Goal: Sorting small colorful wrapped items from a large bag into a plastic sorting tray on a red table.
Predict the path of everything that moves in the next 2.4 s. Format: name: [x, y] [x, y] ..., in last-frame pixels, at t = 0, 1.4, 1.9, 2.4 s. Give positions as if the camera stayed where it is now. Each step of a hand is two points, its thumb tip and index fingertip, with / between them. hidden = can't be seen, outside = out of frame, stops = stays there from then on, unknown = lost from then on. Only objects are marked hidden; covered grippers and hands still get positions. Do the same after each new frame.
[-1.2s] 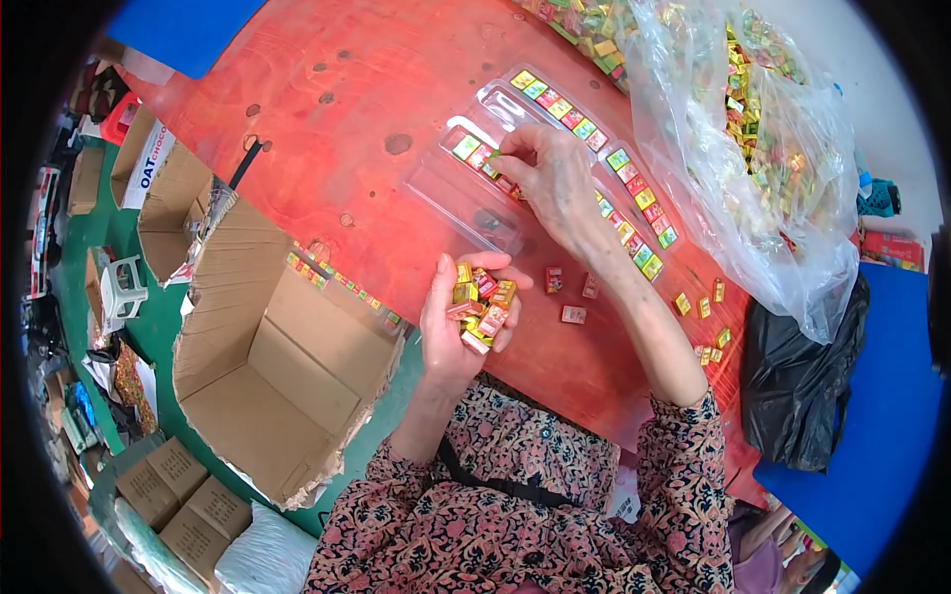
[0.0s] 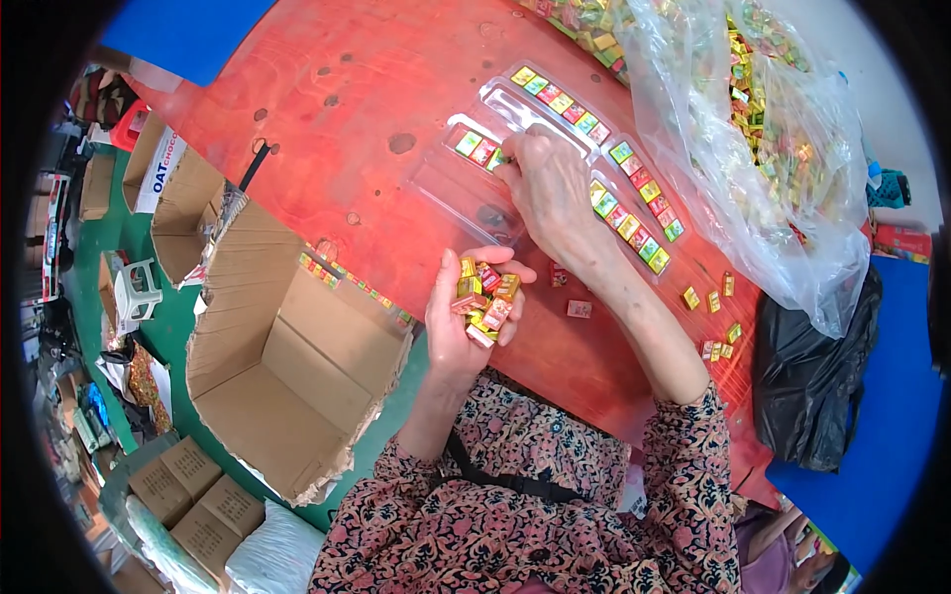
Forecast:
green wrapped candy: [496, 159] [541, 200] stops
right hand: [509, 168]/[516, 159] [555, 192]/[560, 182] [543, 176]/[544, 168] [558, 150]/[545, 137]

